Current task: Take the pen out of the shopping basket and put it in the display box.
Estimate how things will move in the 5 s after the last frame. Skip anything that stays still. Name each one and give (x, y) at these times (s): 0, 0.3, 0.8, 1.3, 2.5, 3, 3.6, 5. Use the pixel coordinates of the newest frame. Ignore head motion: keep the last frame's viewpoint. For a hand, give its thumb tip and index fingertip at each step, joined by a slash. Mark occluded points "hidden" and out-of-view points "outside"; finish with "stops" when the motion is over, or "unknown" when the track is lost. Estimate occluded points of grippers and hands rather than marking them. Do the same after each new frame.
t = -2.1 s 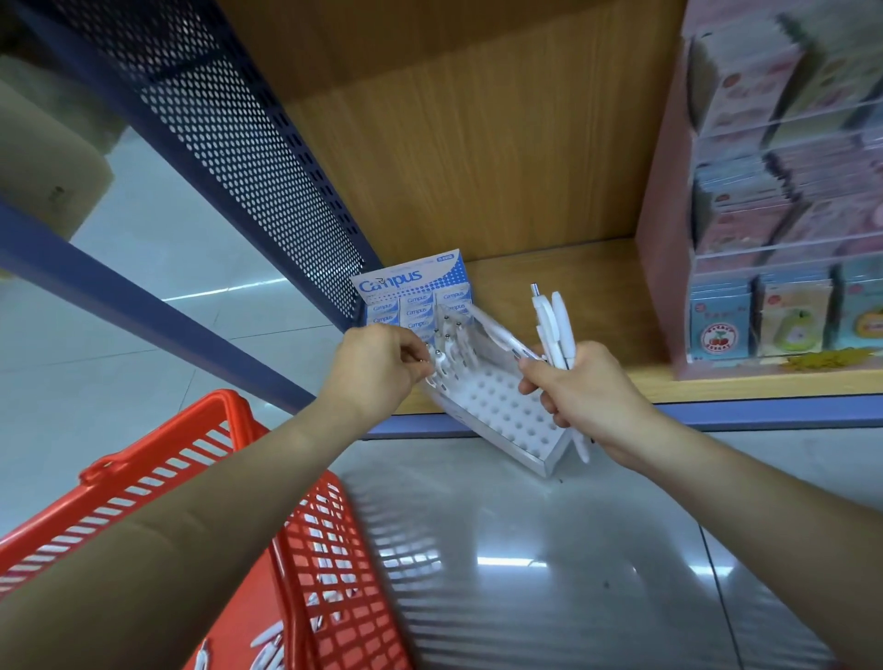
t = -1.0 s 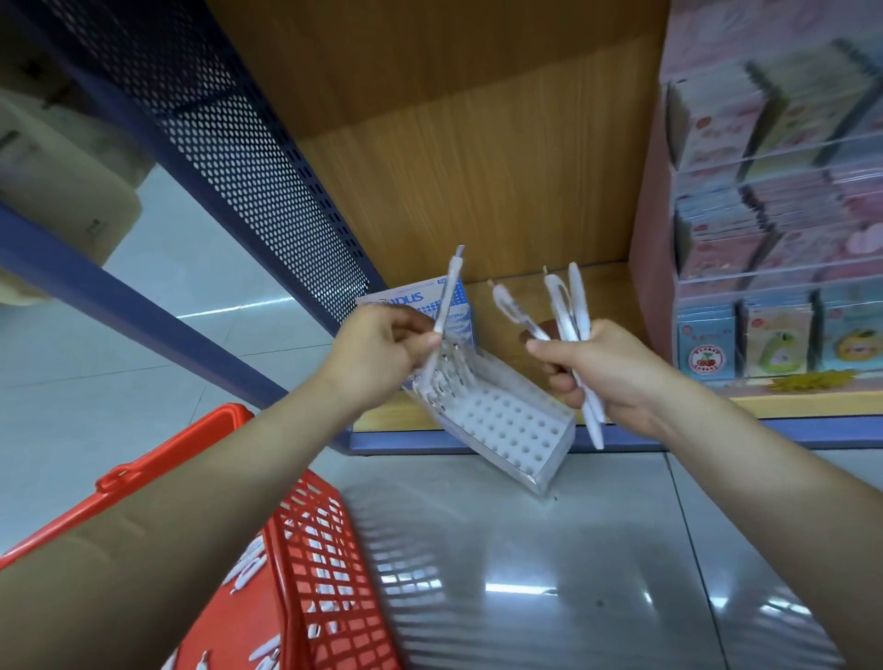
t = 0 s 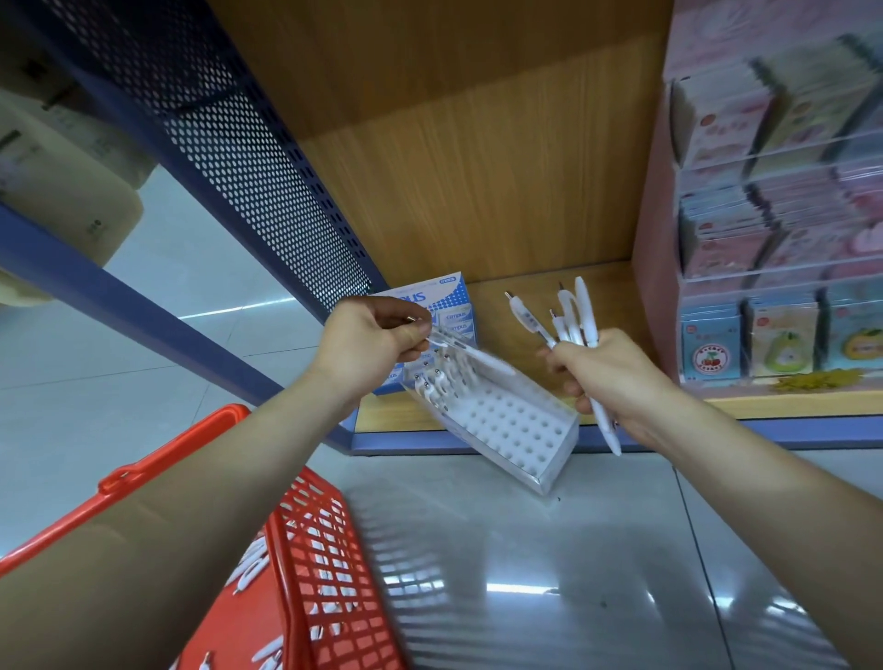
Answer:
white click pen: (538, 329) (530, 342) (519, 346) (514, 346) (457, 371) (465, 370) hidden hidden
white click pen: hidden hidden hidden hidden (554, 366) (542, 363) (530, 352) (455, 377)
white click pen: hidden hidden hidden hidden hidden hidden (551, 341) (526, 342)
left hand: (424, 326)/(430, 321) (451, 342)/(452, 336) (465, 347)/(468, 349) (477, 348)/(473, 339) (458, 354)/(453, 361) (467, 358)/(466, 360) (465, 356)/(463, 346) (457, 363)/(452, 370)
right hand: (546, 357)/(543, 365) (540, 362)/(539, 370) (535, 366)/(540, 370) (527, 368)/(528, 361) (539, 363)/(526, 363) (529, 358)/(518, 357) (519, 353)/(507, 344) (530, 356)/(515, 355)

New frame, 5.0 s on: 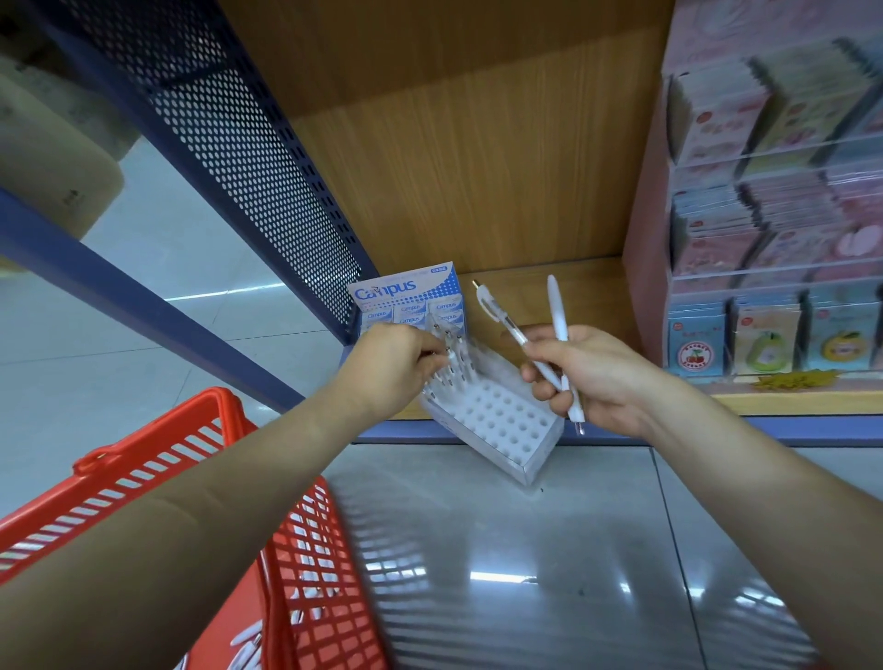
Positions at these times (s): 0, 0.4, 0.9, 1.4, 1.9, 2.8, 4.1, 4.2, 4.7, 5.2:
bunch of white pens: (564, 352) (562, 356) (559, 357) (571, 340) (527, 331) (550, 315) (453, 355) (453, 356) (461, 370) hidden
white click pen: (516, 333) (494, 335) (487, 332) (460, 337) (461, 356) (471, 364) hidden hidden hidden hidden
clear pen display box: (493, 413) (493, 413) (493, 413) (493, 413) (493, 413) (493, 413) (492, 415) (493, 414) (496, 408) (472, 391)
left hand: (446, 353)/(441, 360) (443, 360)/(441, 358) (434, 309)/(441, 299) (432, 306)/(436, 305) (471, 338)/(462, 347) (476, 346)/(473, 341) (453, 342)/(452, 342) (455, 343)/(454, 342) (460, 362)/(458, 354) (403, 337)/(405, 340)
right hand: (520, 348)/(505, 346) (506, 359)/(504, 363) (502, 355)/(491, 361) (555, 357)/(540, 336) (537, 337)/(535, 336) (555, 280)/(566, 289) (527, 381)/(518, 375) (530, 383)/(520, 381) (541, 374)/(532, 376) (538, 333)/(528, 315)

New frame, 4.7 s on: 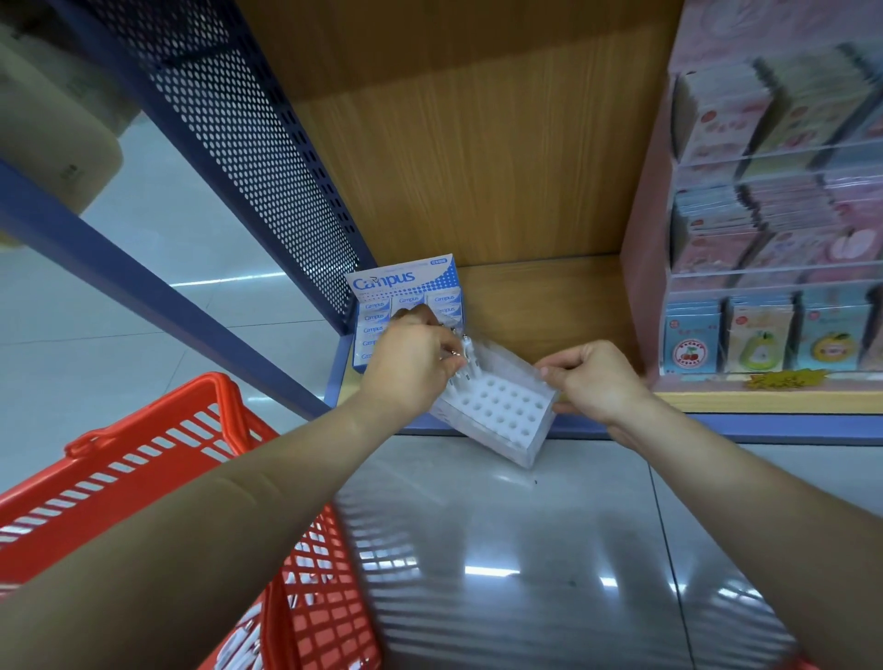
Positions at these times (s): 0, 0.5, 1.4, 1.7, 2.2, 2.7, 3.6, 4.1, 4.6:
clear pen display box: (494, 401) (475, 407) stops
larger bunch of white pens: hidden hidden (250, 524) (250, 524) (283, 560) (229, 514) (148, 567) (126, 502) (248, 446)
small handful of white pens: hidden hidden outside outside (127, 624) (78, 613) outside outside hidden
left hand: (460, 353)/(458, 345) (407, 326)/(408, 329) (68, 621)/(74, 579) (130, 660)/(92, 612) (132, 650)/(131, 620) (118, 604)/(122, 606) outside/(39, 569) outside (62, 545)/(75, 526)
right hand: (539, 368)/(530, 369) (539, 326)/(529, 308) (137, 555)/(136, 535) (214, 576)/(202, 528) (253, 552)/(236, 541) (167, 544)/(175, 541) outside outside/(2, 592) (139, 566)/(129, 570)

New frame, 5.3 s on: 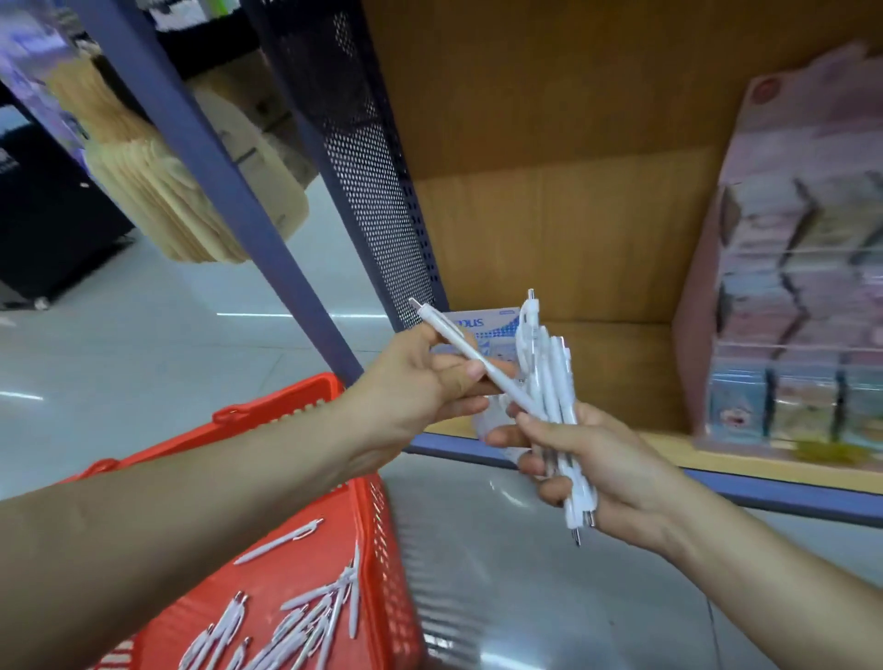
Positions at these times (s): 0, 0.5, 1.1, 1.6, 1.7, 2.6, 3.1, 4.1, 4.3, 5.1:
larger bunch of white pens: (555, 412) (602, 386) (618, 407) (581, 436) (577, 435) (599, 429) (598, 419) (615, 422) stops
white click pen: (476, 359) (522, 334) (486, 382) (492, 400) (491, 403) hidden hidden hidden hidden hidden
white click pen: hidden hidden hidden (556, 388) (553, 392) (498, 406) hidden hidden hidden hidden
white click pen: hidden hidden hidden hidden hidden (562, 384) (545, 371) (501, 378) (503, 390) (507, 396)
left hand: (486, 361)/(482, 347) (539, 328)/(530, 335) (489, 367)/(484, 371) (494, 390)/(489, 387) (493, 395)/(488, 392) (501, 393)/(496, 390) (522, 340)/(523, 339) (505, 365)/(494, 367) (512, 377)/(501, 377) (512, 384)/(502, 384)
right hand: (509, 427)/(499, 411) (562, 374)/(562, 376) (588, 394)/(588, 395) (559, 427)/(557, 431) (555, 429)/(554, 433) (567, 417)/(561, 413) (556, 405)/(539, 402) (578, 412)/(575, 400) (564, 409)/(572, 395) (573, 413)/(575, 398)

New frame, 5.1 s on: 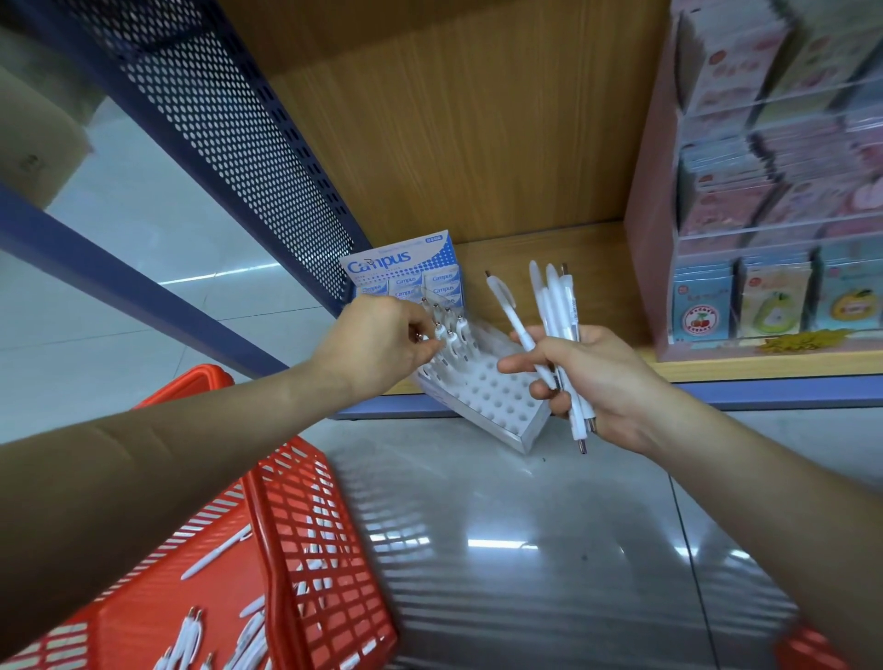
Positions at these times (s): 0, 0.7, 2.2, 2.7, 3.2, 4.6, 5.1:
larger bunch of white pens: (566, 355) (567, 354) (567, 355) (562, 359) (560, 358) (561, 351) (604, 331)
white click pen: (520, 329) (501, 310) (432, 357) (431, 356) (439, 368) hidden hidden
white click pen: hidden hidden (539, 322) (522, 332) (522, 327) (526, 387) (455, 325)
left hand: (442, 335)/(432, 336) (456, 343)/(445, 341) (439, 341)/(431, 335) (434, 346)/(427, 343) (443, 359)/(433, 355) (505, 304)/(512, 290) (450, 291)/(442, 286)
right hand: (519, 358)/(519, 338) (514, 356)/(523, 346) (531, 345)/(516, 337) (520, 348)/(506, 345) (514, 338)/(520, 335) (499, 346)/(506, 343) (567, 330)/(550, 316)

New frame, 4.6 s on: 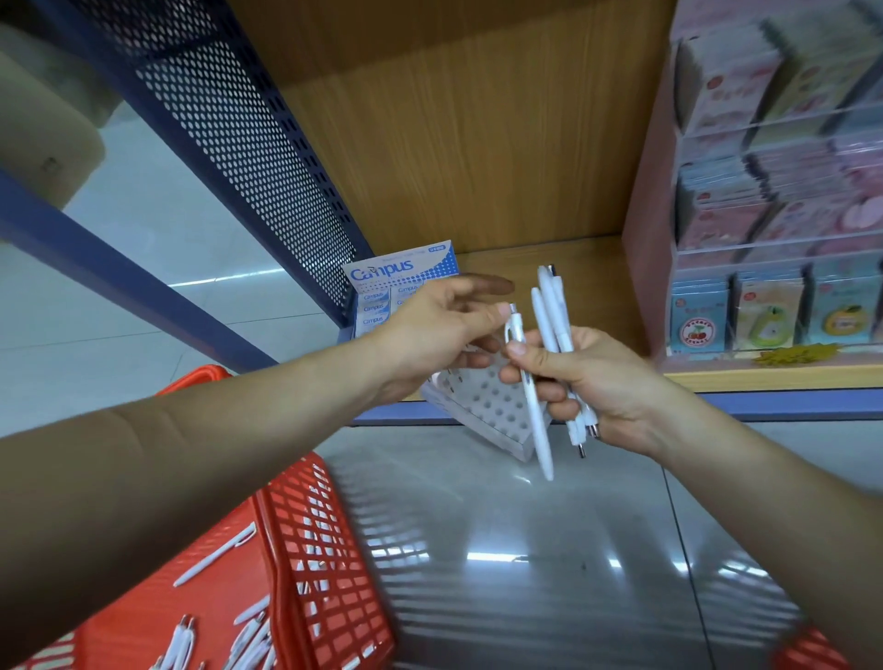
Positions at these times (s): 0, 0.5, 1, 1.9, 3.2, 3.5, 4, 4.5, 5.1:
larger bunch of white pens: (566, 359) (605, 340) (596, 342) (579, 349) (576, 345) (581, 343) (570, 340) stops
white click pen: (531, 394) (460, 332) (472, 344) (475, 345) hidden hidden hidden hidden hidden
white click pen: hidden hidden (577, 341) (541, 330) (531, 377) (459, 340) (460, 349) (467, 358) hidden
left hand: (510, 312)/(517, 299) (456, 299)/(449, 293) (480, 321)/(474, 318) (491, 334)/(489, 319) (503, 314)/(501, 314) (460, 311)/(453, 316) (466, 334)/(460, 336) (479, 348)/(474, 346) (466, 254)/(472, 280)
right hand: (506, 353)/(511, 351) (570, 339)/(553, 325) (558, 329)/(537, 322) (525, 340)/(509, 328) (513, 353)/(503, 341) (550, 339)/(532, 322) (546, 342)/(521, 330) (548, 341)/(518, 332) (527, 346)/(520, 326)

